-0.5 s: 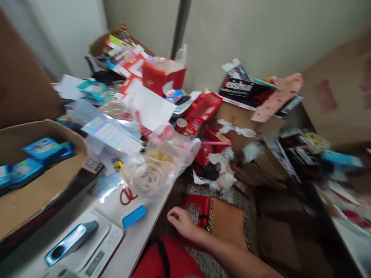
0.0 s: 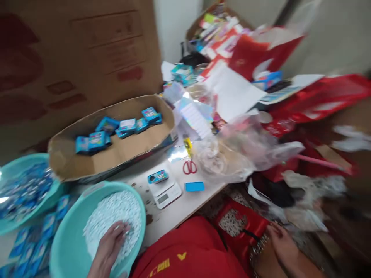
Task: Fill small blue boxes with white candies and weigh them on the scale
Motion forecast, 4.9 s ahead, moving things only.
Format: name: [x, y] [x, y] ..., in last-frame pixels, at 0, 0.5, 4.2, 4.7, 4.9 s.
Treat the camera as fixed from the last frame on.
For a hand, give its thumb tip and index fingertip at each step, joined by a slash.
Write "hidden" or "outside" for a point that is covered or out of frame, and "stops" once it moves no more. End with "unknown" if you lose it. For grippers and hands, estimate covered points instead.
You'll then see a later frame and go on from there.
left hand: [124, 227]/[122, 222] [118, 234]/[119, 230] [146, 223]/[138, 219] [115, 247]/[110, 251] [92, 250]/[95, 252]
right hand: [269, 221]/[269, 222] [195, 210]/[193, 206] unknown

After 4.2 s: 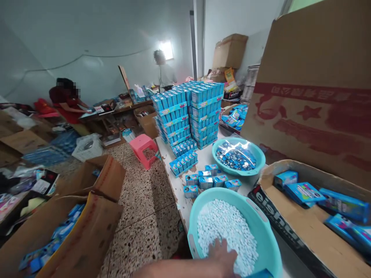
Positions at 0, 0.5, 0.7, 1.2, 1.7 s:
small blue candy box with open top: hidden hidden hidden [241, 245] [241, 259]
handful of white candies: hidden hidden [219, 235] [234, 225] [228, 234]
left hand: outside/[234, 256] [213, 229]/[211, 226] [222, 220]/[222, 225] [238, 209]/[235, 215] [232, 219]/[230, 220]

